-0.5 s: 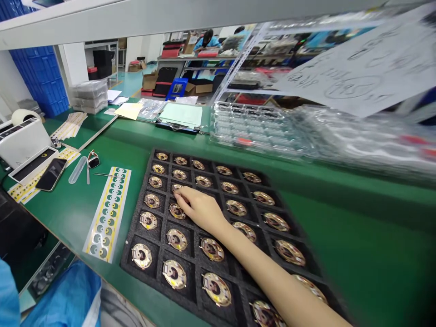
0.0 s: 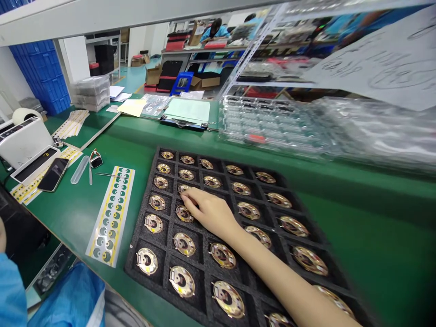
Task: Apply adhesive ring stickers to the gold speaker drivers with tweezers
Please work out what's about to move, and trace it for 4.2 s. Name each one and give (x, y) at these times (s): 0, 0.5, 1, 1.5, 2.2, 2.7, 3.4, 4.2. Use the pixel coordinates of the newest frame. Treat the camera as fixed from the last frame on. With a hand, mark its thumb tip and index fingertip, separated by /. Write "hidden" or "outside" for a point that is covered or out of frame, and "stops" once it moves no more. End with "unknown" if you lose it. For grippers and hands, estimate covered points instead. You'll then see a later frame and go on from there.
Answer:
metal tweezers: (105, 174) (109, 166) (113, 157) (119, 164) (118, 169) (119, 169) (117, 168) (122, 176)
gold speaker driver: (161, 183) (161, 183) (161, 183) (161, 183) (161, 183) (161, 183) (162, 183) (143, 202)
right hand: (182, 195)/(180, 199) (183, 197)/(181, 200) (222, 175)/(210, 182) unknown

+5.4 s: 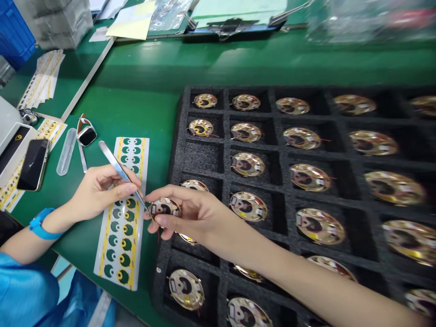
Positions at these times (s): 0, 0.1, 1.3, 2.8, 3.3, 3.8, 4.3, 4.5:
metal tweezers: (125, 177) (124, 177) (109, 180) (106, 160) (135, 179) stops
gold speaker driver: (165, 210) (166, 210) (138, 180) (157, 202) (170, 224) stops
left hand: (144, 189)/(140, 190) (143, 188)/(140, 189) (121, 187)/(117, 185) (120, 163)/(116, 168) (157, 188)/(144, 190) (159, 188)/(146, 186) (154, 188)/(147, 188) (153, 189)/(147, 188)
right hand: (151, 217)/(144, 203) (150, 214)/(145, 203) (137, 181)/(125, 179) (143, 201)/(144, 188) (172, 234)/(154, 212) (176, 230)/(157, 209) stops

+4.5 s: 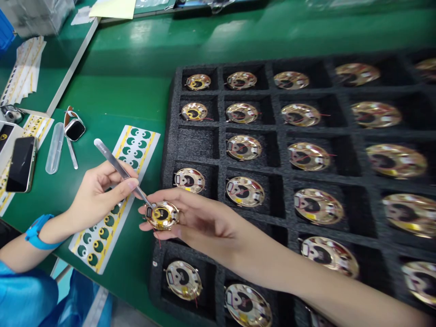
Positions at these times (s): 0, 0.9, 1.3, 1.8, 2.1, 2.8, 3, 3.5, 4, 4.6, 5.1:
metal tweezers: (123, 172) (122, 170) (122, 171) (119, 209) (99, 195) (125, 168) (128, 167) (127, 164) (110, 157) (126, 186) (121, 177)
sheet of yellow ring stickers: (116, 198) (116, 198) (116, 198) (116, 198) (116, 198) (117, 201) (126, 205) (126, 198) stops
gold speaker driver: (162, 215) (162, 215) (162, 214) (169, 213) (177, 218) (175, 219) (175, 221) (189, 141) stops
gold speaker driver: (189, 181) (189, 181) (189, 181) (189, 181) (189, 181) (189, 181) (189, 181) (189, 181) (184, 184) (170, 207) (170, 208)
left hand: (142, 182)/(137, 182) (141, 182)/(138, 181) (145, 184)/(138, 184) (149, 215)/(158, 223) (138, 209)/(141, 208) (130, 180)/(129, 191) (132, 178)/(133, 189) (131, 174)/(135, 179) (119, 157)/(124, 173) (148, 201)/(146, 197) (148, 194)/(140, 193)
right hand: (168, 223)/(149, 202) (165, 223)/(147, 202) (162, 225)/(145, 203) (155, 218)/(150, 206) (156, 217)/(160, 215) (162, 220)/(158, 207) (167, 225)/(160, 208) (185, 137)/(175, 125) (186, 176)/(193, 180) (164, 207)/(153, 196) (162, 207)/(146, 196)

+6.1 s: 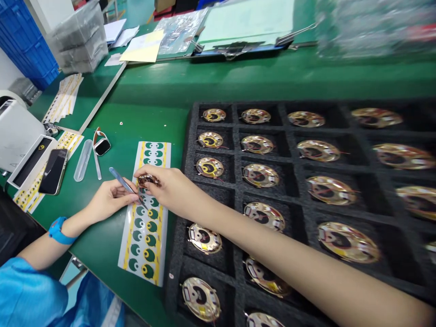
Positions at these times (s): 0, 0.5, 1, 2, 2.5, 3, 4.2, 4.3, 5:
metal tweezers: (128, 188) (127, 193) (141, 180) (145, 183) (142, 184) (141, 212) (125, 171) (125, 172) (134, 175)
gold speaker driver: (149, 181) (149, 181) (180, 221) (182, 222) (181, 222) (187, 223) (187, 228) (193, 222) (213, 198)
left hand: (144, 198)/(136, 194) (139, 197)/(131, 196) (162, 188)/(150, 186) (169, 198)/(157, 194) (162, 200)/(160, 196) (168, 221)/(178, 223) (146, 182)/(139, 177) (147, 183)/(141, 178) (153, 189)/(147, 185)
right hand: (150, 183)/(133, 182) (148, 183)/(133, 182) (177, 230)/(164, 206) (182, 234)/(163, 207) (181, 237)/(160, 208) (175, 225)/(169, 216) (183, 233)/(171, 219) (194, 224)/(179, 211) (215, 223)/(225, 243)

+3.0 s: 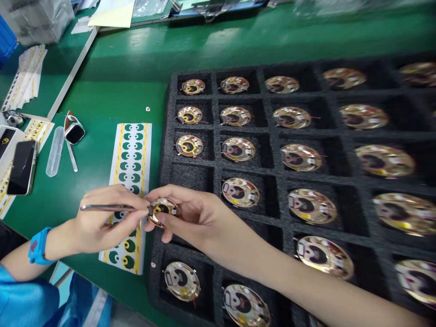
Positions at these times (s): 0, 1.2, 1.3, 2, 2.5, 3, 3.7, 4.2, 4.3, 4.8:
metal tweezers: (113, 208) (93, 163) (93, 164) (106, 166) (113, 176) (114, 188) (118, 188) (118, 187) (117, 186) (102, 190)
gold speaker driver: (163, 212) (163, 216) (169, 209) (188, 180) stops
gold speaker driver: (182, 228) (182, 228) (182, 228) (181, 220) (180, 231) (169, 201) (157, 214) (163, 212) stops
left hand: (143, 213)/(152, 215) (117, 173)/(110, 168) (118, 174)/(112, 169) (127, 179)/(121, 176) (133, 190)/(125, 185) (132, 204)/(131, 198) (141, 204)/(139, 203) (142, 201)/(134, 199) (140, 199)/(132, 197) (116, 200)/(113, 197)
right hand: (151, 215)/(146, 206) (159, 223)/(148, 209) (170, 212)/(155, 199) (191, 206)/(201, 223) (191, 220)/(194, 229) (167, 199)/(152, 185) (155, 220)/(139, 202) (152, 219)/(143, 203) (153, 216)/(147, 204) (150, 216)/(145, 206)

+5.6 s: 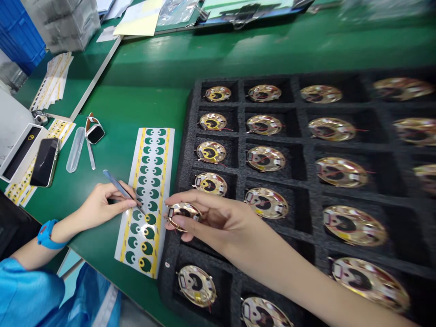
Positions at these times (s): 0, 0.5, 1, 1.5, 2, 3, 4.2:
metal tweezers: (125, 193) (124, 197) (115, 218) (143, 172) (140, 172) stops
sheet of yellow ring stickers: (147, 199) (149, 200) (146, 205) (127, 216) stops
gold speaker driver: (184, 216) (183, 216) (184, 215) (177, 214) stops
left hand: (139, 204)/(135, 203) (138, 208)/(133, 210) (126, 235)/(121, 234) (166, 183)/(156, 181) (164, 185)/(152, 181) (165, 187)/(153, 185) (162, 188)/(154, 187)
right hand: (167, 215)/(162, 207) (171, 216)/(164, 208) (171, 216)/(161, 206) (175, 224)/(159, 199) (178, 224)/(156, 198) (176, 225)/(153, 198) (172, 227)/(153, 198)

